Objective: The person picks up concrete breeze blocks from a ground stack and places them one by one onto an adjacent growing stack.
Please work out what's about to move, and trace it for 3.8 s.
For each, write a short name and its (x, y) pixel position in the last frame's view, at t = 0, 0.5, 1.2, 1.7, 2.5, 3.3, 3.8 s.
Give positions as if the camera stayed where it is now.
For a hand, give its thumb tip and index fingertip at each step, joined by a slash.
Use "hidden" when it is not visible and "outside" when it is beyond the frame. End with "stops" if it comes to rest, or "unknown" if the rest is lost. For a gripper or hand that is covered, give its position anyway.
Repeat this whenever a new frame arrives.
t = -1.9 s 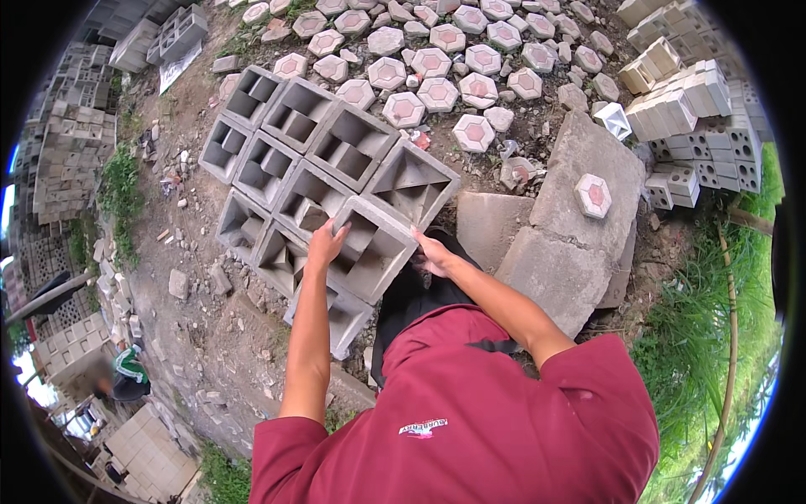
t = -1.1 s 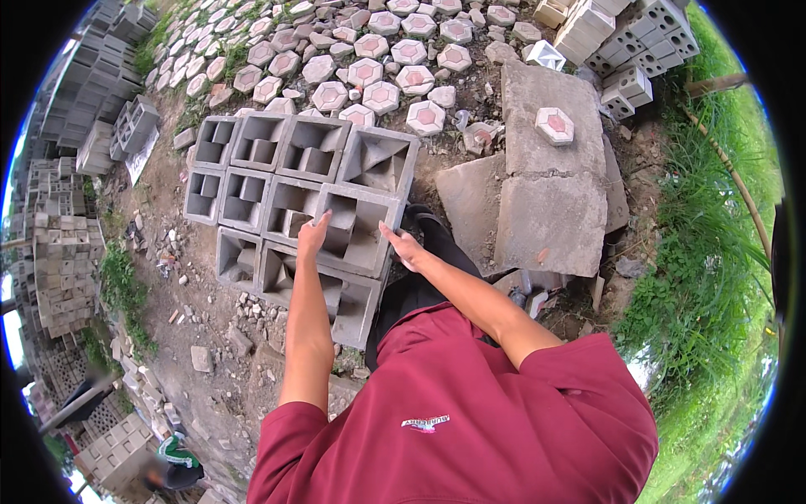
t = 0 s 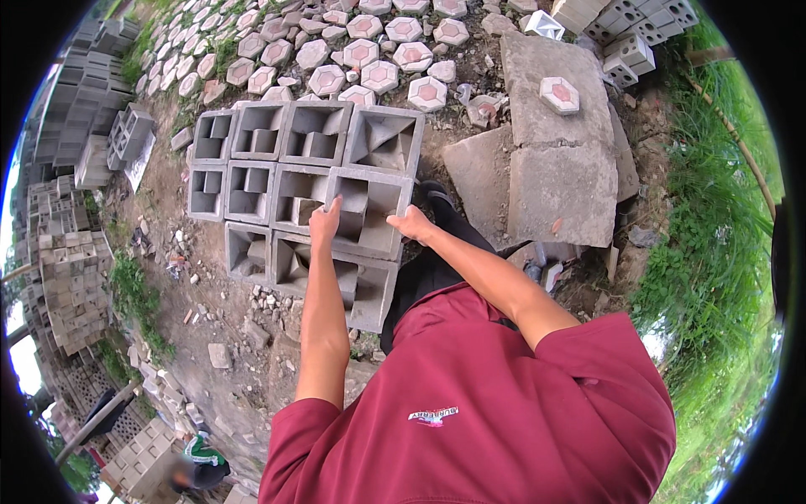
left hand: (340, 198)/(327, 210) (340, 195)/(328, 206) (337, 216)/(321, 232) (338, 210)/(323, 214) (438, 107)/(424, 102) (409, 8)/(408, 15) outside
right hand: (389, 219)/(400, 224) (382, 235)/(394, 231) (377, 256)/(393, 254) (409, 193)/(413, 193) (467, 85)/(467, 92) outside outside

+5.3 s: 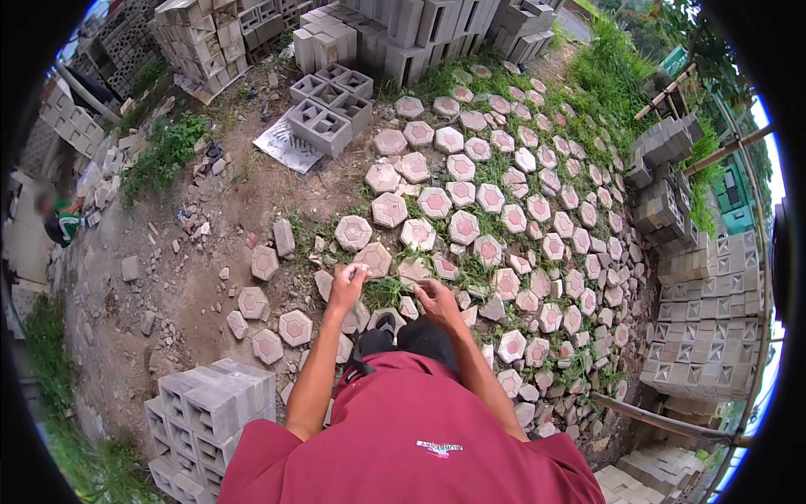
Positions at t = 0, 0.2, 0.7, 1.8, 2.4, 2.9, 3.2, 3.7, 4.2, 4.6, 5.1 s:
dark gray concrete breeze block: (354, 110) (354, 110) (354, 110) (354, 110) (354, 110) (354, 110) (353, 111) (357, 107) (362, 90) (365, 58) (354, 22)
left hand: (365, 269)/(369, 272) (385, 226)/(388, 231) (395, 149)/(399, 154) (347, 49)/(352, 55) (359, 76)/(363, 80) (351, 118)/(356, 118) (371, 125)/(376, 125) (362, 121)/(367, 121) (365, 117)/(372, 118) (368, 77)/(374, 67) (321, 44)/(321, 37)
right hand: (419, 288)/(422, 283) (432, 240)/(433, 239) (428, 140)/(429, 140) (391, 33)/(395, 37) (370, 62)/(369, 62) (360, 119)/(352, 117) (361, 121)/(358, 121) (370, 111)/(366, 112) (367, 83)/(365, 86) (379, 26)/(377, 32) outside/(361, 4)

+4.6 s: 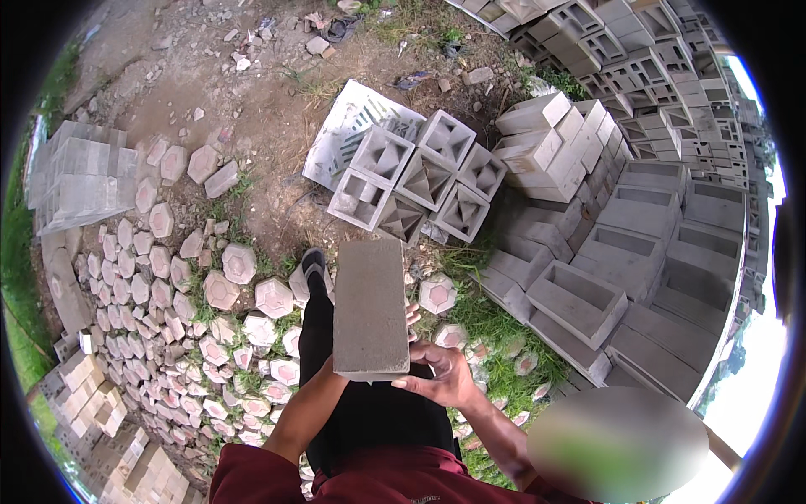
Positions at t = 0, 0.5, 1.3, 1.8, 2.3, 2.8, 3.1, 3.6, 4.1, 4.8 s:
dark gray concrete breeze block: (371, 309) (369, 346) (137, 370) (121, 400) (67, 344) (59, 297) (56, 300) (58, 348) (48, 347) (29, 317)
left hand: (358, 301)/(390, 305) (224, 293)/(280, 266) (103, 391)/(103, 364) (122, 433)/(113, 410) (73, 382)/(69, 364) (61, 338)/(60, 323) (56, 337)/(55, 324) (61, 373)/(59, 362) (55, 368)/(54, 360) (31, 331)/(31, 323)
right hand: (403, 380)/(404, 360) (524, 416)/(453, 366) (121, 340)/(126, 333) (90, 347)/(101, 356) (54, 297)/(60, 306) (50, 257)/(55, 264) (46, 268)/(53, 273) (47, 319)/(51, 322) (38, 322)/(42, 325) (23, 295)/(27, 298)

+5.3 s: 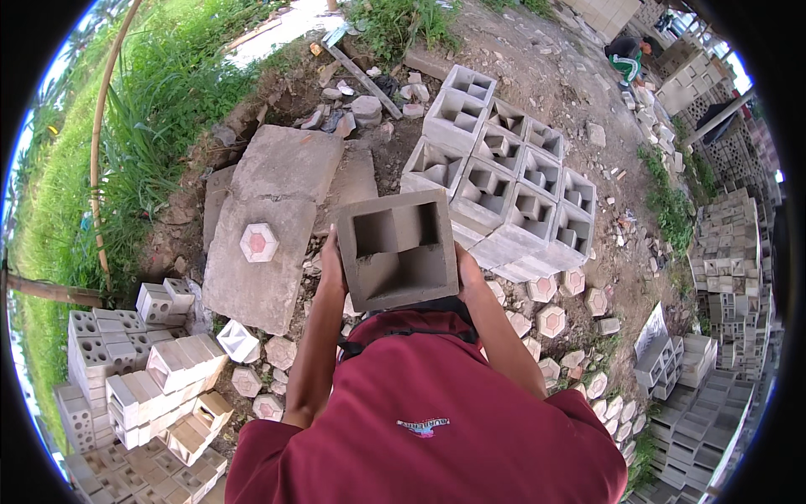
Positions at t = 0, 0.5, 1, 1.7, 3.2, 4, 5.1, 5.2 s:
dark gray concrete breeze block: (397, 249) (421, 195) (434, 181) (429, 185) (438, 184) (433, 179) (428, 164) (428, 164)
left hand: (333, 227)/(358, 223) (384, 165)/(400, 169) (407, 148)/(423, 154) (400, 166)/(405, 171) (413, 163)/(423, 169) (412, 153)/(422, 162) (408, 147)/(418, 160) (408, 147)/(418, 161)
right hand: (451, 237)/(431, 240) (470, 188)/(449, 195) (470, 184)/(451, 185) (474, 175)/(462, 188) (473, 173)/(471, 195) (476, 172)/(464, 195) (451, 195)/(441, 192) (451, 195)/(441, 191)

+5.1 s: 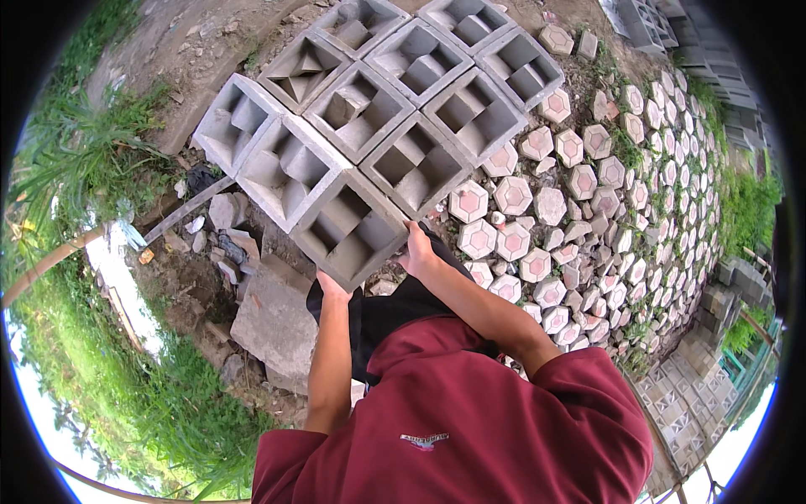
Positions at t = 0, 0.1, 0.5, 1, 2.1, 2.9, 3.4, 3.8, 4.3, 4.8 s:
left hand: (319, 251)/(339, 236) (320, 251)/(340, 236) (320, 251)/(341, 236) (310, 249)/(330, 233) (323, 244)/(328, 247) (332, 243)/(337, 248) (334, 245)/(336, 248) (339, 240)/(336, 240) (337, 237)/(331, 234) (375, 238)/(338, 229)
right hand: (407, 221)/(393, 223) (407, 221)/(393, 224) (408, 220)/(398, 224) (406, 201)/(401, 196) (399, 199)/(392, 193) (402, 195)/(394, 189) (400, 193)/(395, 188) (382, 196)/(395, 170) (378, 209)/(385, 180) (442, 244)/(450, 229)

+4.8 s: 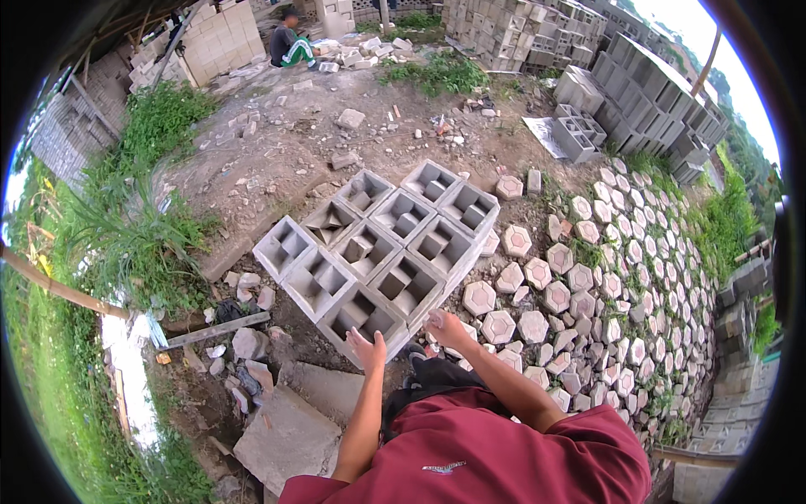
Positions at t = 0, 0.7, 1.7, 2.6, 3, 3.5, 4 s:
left hand: (379, 332)/(352, 328) (470, 295)/(467, 292) (616, 193)/(617, 199) (629, 140)/(629, 144) (634, 122)/(633, 126) (628, 121)/(628, 125) (615, 100)/(616, 104)
right hand: (425, 325)/(430, 317) (514, 298)/(514, 298) (632, 216)/(630, 219) (646, 144)/(642, 147) (641, 129)/(638, 132) (639, 131)/(639, 135) (632, 111)/(631, 115)

